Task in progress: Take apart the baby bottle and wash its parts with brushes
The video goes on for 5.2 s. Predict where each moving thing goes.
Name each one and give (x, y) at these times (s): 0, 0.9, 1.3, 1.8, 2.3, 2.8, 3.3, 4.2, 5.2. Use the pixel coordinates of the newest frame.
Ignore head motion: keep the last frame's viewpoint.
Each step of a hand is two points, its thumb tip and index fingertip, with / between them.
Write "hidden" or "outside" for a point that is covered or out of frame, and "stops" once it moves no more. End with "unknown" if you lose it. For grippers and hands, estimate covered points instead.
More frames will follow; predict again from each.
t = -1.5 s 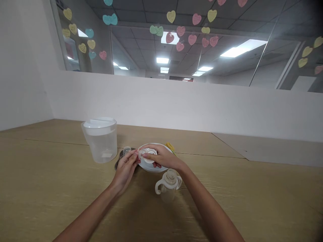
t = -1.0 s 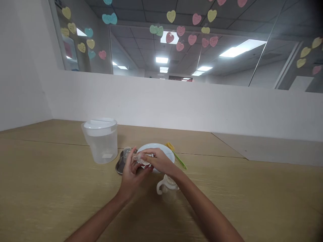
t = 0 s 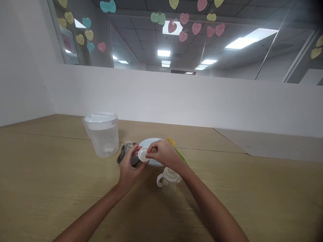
white collar ring with nipple: (143, 155) (145, 154) (144, 156) (143, 157) (141, 153) (144, 157) (146, 161) (146, 159) (145, 154)
left hand: (148, 161)/(139, 144) (144, 158)/(143, 146) (142, 155)/(142, 153) (143, 154)/(141, 153) (141, 152)/(144, 148) (140, 152)/(147, 154) unknown
right hand: (146, 156)/(148, 157) (147, 152)/(150, 150) (143, 152)/(144, 154) (143, 153)/(143, 155) (143, 156)/(140, 149) (144, 153)/(146, 155) (146, 153)/(148, 158) (147, 155)/(149, 156) (148, 151)/(147, 150)

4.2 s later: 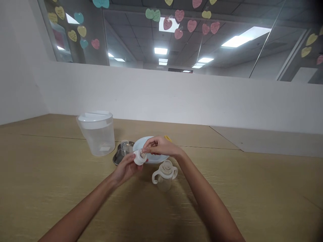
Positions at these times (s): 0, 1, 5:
left hand: (137, 155)/(143, 156) (143, 161)/(139, 147) (149, 165)/(145, 153)
right hand: (141, 153)/(144, 154) (142, 149)/(142, 148) (165, 141)/(168, 154)

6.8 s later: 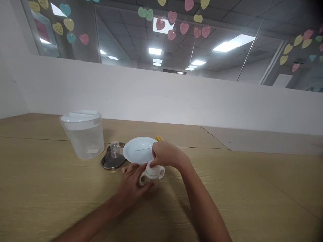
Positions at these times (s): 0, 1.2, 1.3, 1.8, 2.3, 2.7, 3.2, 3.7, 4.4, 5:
white collar ring with nipple: hidden (150, 166) (151, 166) (150, 168) (150, 169) (150, 169) (149, 171) (149, 173) (149, 169) (151, 169)
left hand: (151, 182)/(149, 164) (149, 179)/(146, 163) (149, 179)/(146, 163) (149, 178)/(147, 164) (150, 179)/(146, 164) (149, 179)/(148, 167) (150, 181)/(149, 167) (152, 181)/(150, 168) (150, 181)/(147, 161) (115, 147)/(120, 142)

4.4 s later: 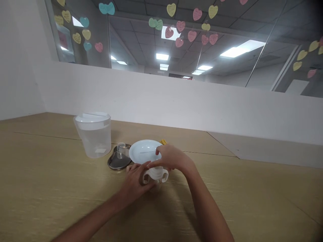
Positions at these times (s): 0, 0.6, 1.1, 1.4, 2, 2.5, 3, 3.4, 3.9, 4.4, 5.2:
clear dome bottle cap: (121, 151) (123, 148) (126, 134) (151, 140) (159, 156) (158, 163) stops
left hand: (156, 183)/(152, 163) (122, 147)/(127, 142) (126, 139)/(128, 131) (149, 149)/(147, 136) (153, 178)/(149, 157) (157, 181)/(151, 159) (158, 181)/(153, 166) stops
right hand: (148, 166)/(156, 158) (164, 150)/(169, 151) (163, 144)/(167, 140) (149, 153)/(149, 135) (161, 164)/(153, 151) (162, 172)/(153, 160) (162, 174)/(155, 161) (162, 174)/(155, 162) (162, 173)/(155, 162) (159, 177)/(152, 157) (159, 166)/(156, 160)

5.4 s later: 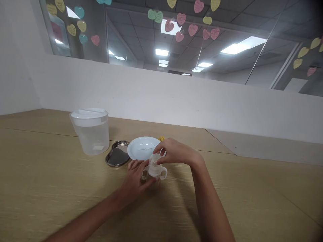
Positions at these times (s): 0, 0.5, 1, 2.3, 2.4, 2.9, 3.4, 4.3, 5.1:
clear dome bottle cap: (155, 161) (156, 161) (156, 161) (156, 161) (155, 161) (156, 161) (155, 161) (156, 159) (143, 151)
right hand: (157, 164)/(153, 157) (156, 163)/(153, 156) (156, 163)/(153, 156) (157, 164)/(154, 158) (157, 164)/(154, 158) (157, 166)/(154, 157) (158, 162)/(156, 150) (151, 165)/(151, 160) (145, 158)/(139, 148)

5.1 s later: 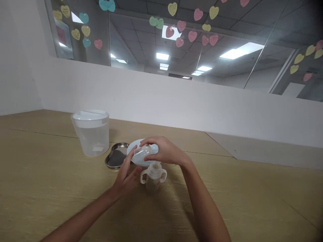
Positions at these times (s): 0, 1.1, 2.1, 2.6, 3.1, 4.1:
clear dome bottle cap: (143, 153) (134, 149) (149, 156) (149, 153) stops
right hand: (145, 160)/(140, 150) (138, 154)/(134, 141) (146, 157)/(150, 159) unknown

